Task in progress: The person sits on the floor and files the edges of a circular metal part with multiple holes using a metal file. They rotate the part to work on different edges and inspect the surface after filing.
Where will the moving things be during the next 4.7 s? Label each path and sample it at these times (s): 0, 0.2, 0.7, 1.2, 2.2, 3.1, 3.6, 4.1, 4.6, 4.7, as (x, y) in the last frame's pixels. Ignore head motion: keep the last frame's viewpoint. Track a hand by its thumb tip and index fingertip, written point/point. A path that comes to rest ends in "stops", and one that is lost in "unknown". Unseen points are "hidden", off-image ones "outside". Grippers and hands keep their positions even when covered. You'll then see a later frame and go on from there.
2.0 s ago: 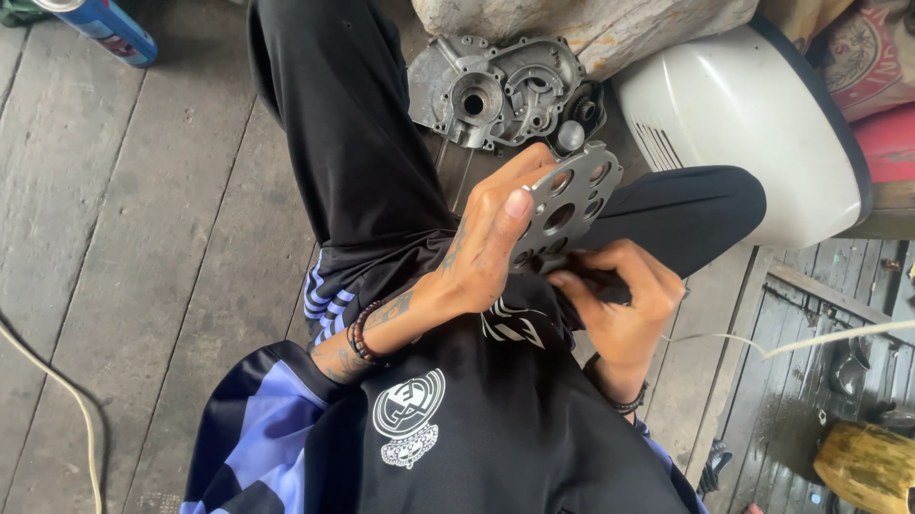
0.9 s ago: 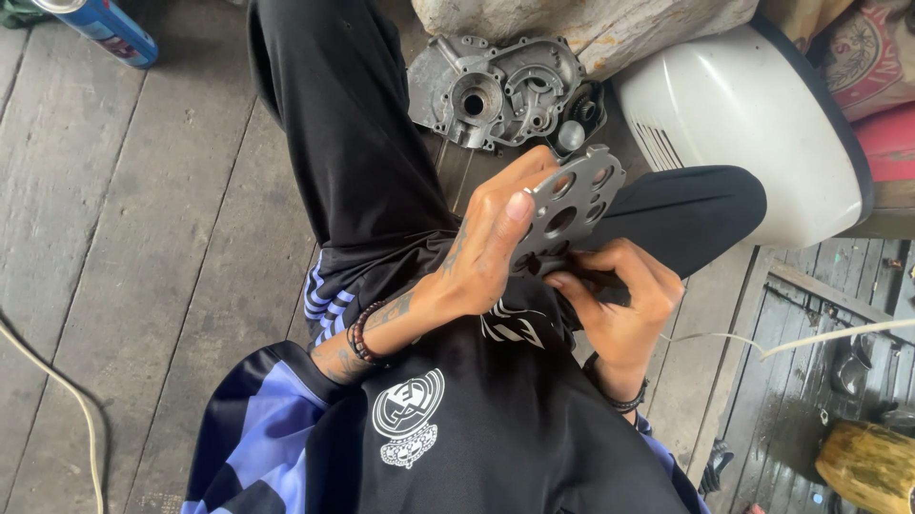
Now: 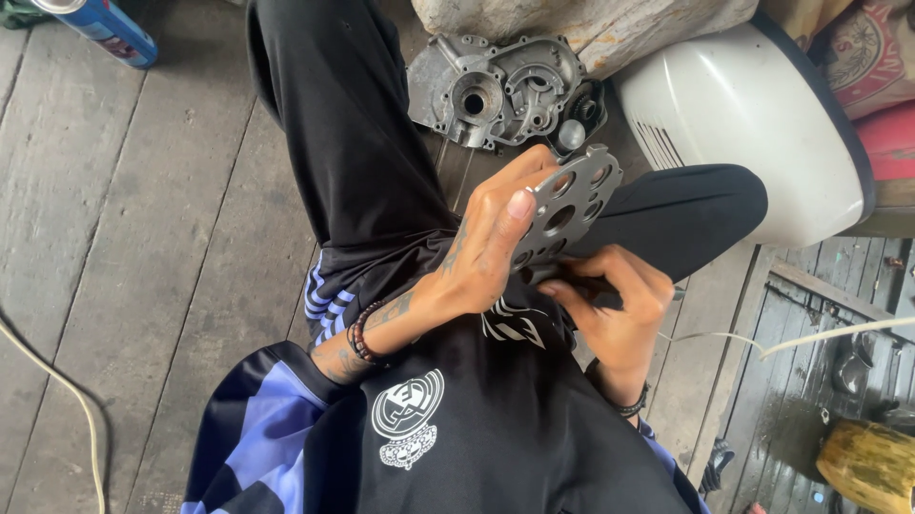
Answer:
metal file: (602, 286) (609, 281) (611, 278) (597, 285) (617, 280) stops
right hand: (536, 271)/(571, 272) (541, 267)/(574, 271) (545, 265)/(578, 267) (532, 274)/(568, 277) (548, 261)/(583, 264) (545, 264)/(580, 266) (552, 263)/(583, 266) stops

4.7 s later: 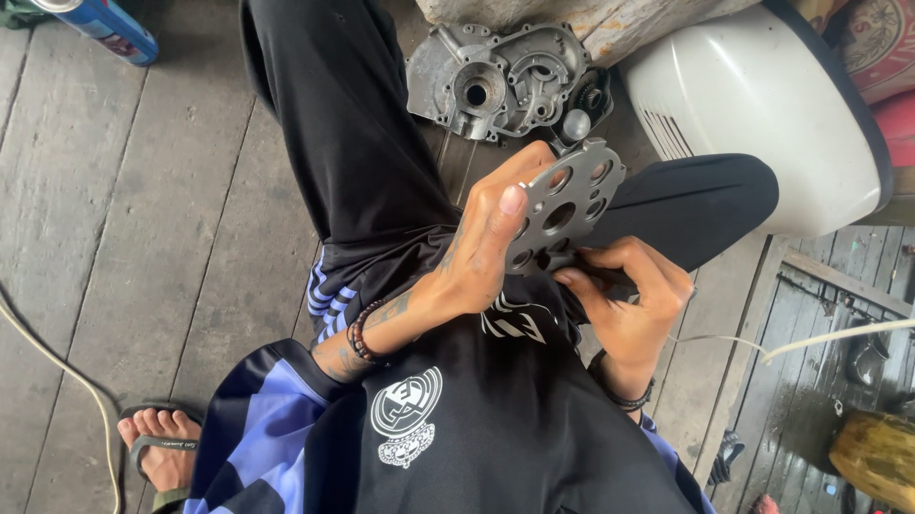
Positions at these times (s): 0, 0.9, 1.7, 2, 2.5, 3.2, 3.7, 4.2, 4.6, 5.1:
round metal plate with holes: (563, 210) (564, 209) (564, 211) (560, 211) (567, 213) (567, 211) (572, 207) (575, 210) (578, 207) (581, 206)
metal file: (619, 278) (615, 278) (610, 278) (606, 274) (607, 275) (616, 273) (598, 282) (603, 282) (592, 281) (606, 276)
left hand: (518, 185)/(561, 226) (521, 182)/(563, 222) (519, 186)/(564, 226) (513, 185)/(563, 221) (514, 179)/(540, 210) (514, 176)/(551, 209) (519, 169)/(577, 203) (526, 177)/(586, 210) (531, 180)/(594, 212) (537, 179)/(602, 208)
right hand: (552, 259)/(585, 264) (546, 262)/(579, 265) (542, 267)/(574, 269) (539, 267)/(573, 266) (537, 260)/(567, 272) (554, 251)/(582, 260) (532, 269)/(565, 268) (534, 267)/(565, 267) (529, 272)/(559, 270) (539, 265)/(570, 264)

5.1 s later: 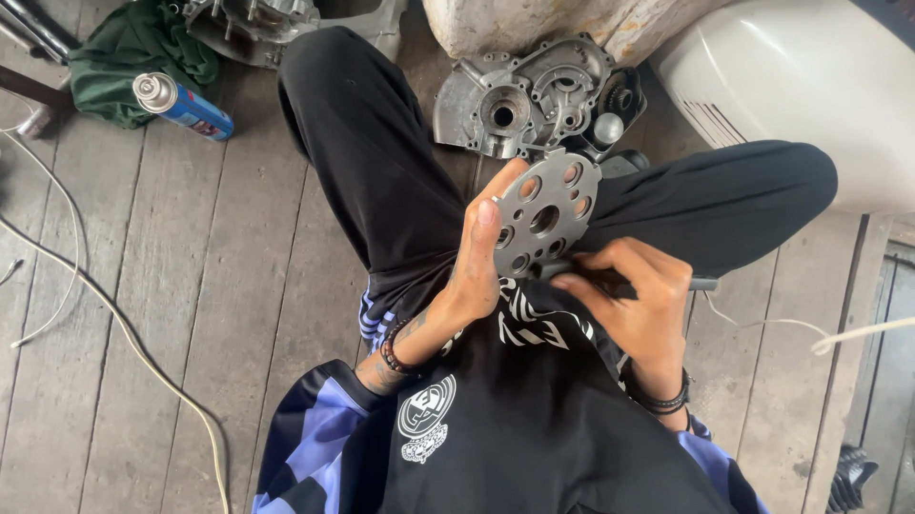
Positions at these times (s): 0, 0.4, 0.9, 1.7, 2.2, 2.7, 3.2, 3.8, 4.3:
round metal plate with holes: (546, 217) (547, 216) (546, 216) (547, 217) (546, 218) (548, 218) (545, 218) (531, 201) (524, 146)
metal file: (620, 277) (612, 283) (617, 279) (621, 279) (603, 286) (623, 276) (620, 276) (600, 255) (557, 213)
left hand: (491, 200)/(576, 215) (492, 194)/(578, 207) (495, 198)/(583, 210) (490, 202)/(565, 221) (492, 200)/(562, 226) (490, 199)/(564, 226) (491, 200)/(559, 225) (486, 179)/(534, 170) (499, 110)/(546, 109)
right hand: (553, 273)/(584, 269) (546, 279)/(577, 272) (550, 278)/(578, 270) (555, 276)/(585, 274) (536, 285)/(567, 279) (550, 273)/(582, 264) (556, 265)/(587, 263) (534, 246)/(566, 241) (542, 209)/(547, 196)

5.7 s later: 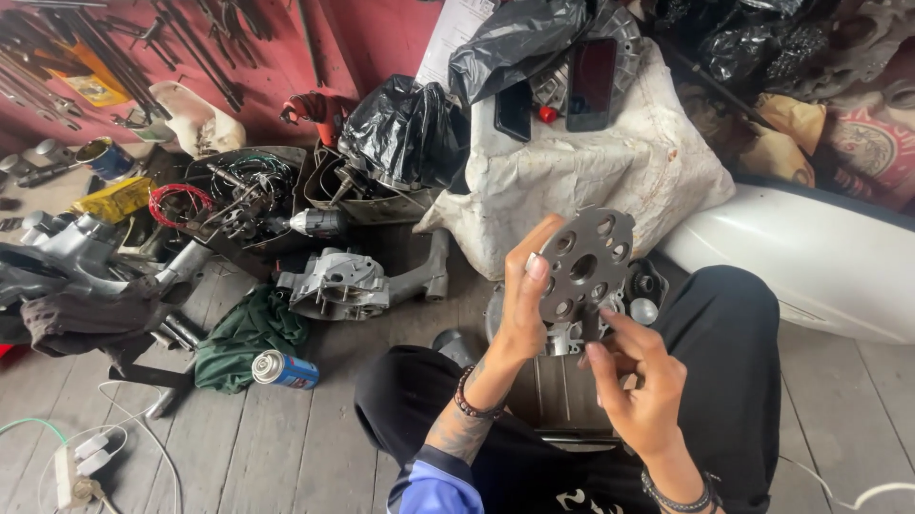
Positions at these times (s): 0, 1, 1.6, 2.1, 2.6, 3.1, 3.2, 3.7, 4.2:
round metal plate with holes: (583, 266) (612, 280) (598, 278) (621, 292) (615, 290) (613, 287) (615, 291) (627, 297) (624, 298)
metal file: (603, 343) (625, 344) (624, 345) (632, 343) (635, 345) (633, 354) (636, 352) (632, 363) (648, 361)
left hand: (543, 254)/(596, 253) (571, 260)/(629, 251) (557, 263)/(614, 245) (589, 275)/(634, 255) (583, 276)/(629, 249) (577, 277)/(630, 250) (580, 281)/(630, 250) (588, 286)/(641, 264) (583, 288)/(640, 260)
right hand: (596, 346)/(606, 315) (609, 341)/(620, 310) (603, 342)/(612, 311) (619, 337)/(631, 309) (619, 341)/(632, 313) (615, 353)/(628, 322) (620, 349)/(632, 320) (617, 358)/(632, 329) (628, 352)/(642, 324)

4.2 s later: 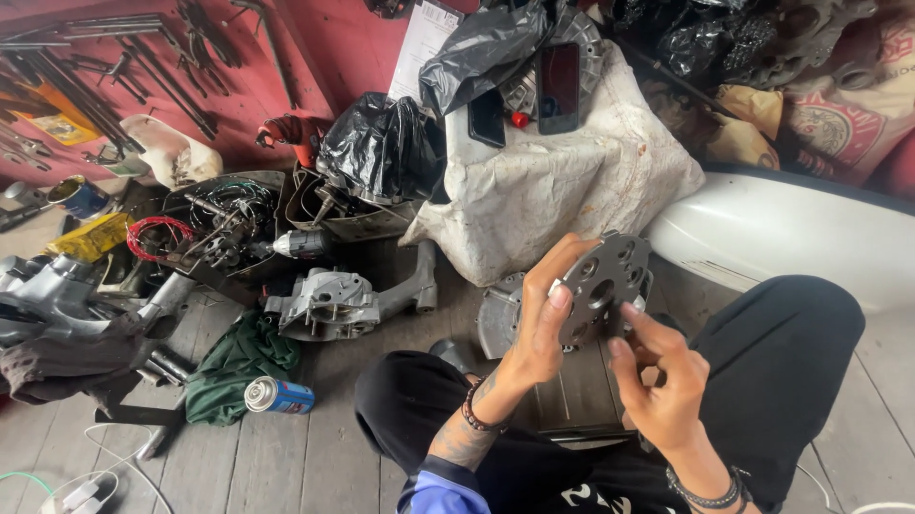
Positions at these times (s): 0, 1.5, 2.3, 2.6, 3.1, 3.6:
round metal plate with holes: (602, 288) (615, 293) (618, 302) (620, 301) (621, 297) (612, 295)
metal file: (635, 350) (632, 350) (644, 349) (655, 338) (642, 347) (643, 350)
left hand: (561, 282)/(615, 251) (577, 287)/(625, 245) (580, 300)/(633, 266) (586, 300)/(640, 265) (587, 300)/(630, 266) (585, 300)/(628, 265)
right hand: (615, 343)/(626, 314) (622, 346)/(631, 315) (631, 345)/(642, 315) (644, 331)/(656, 299) (632, 337)/(646, 309) (634, 334)/(648, 307)

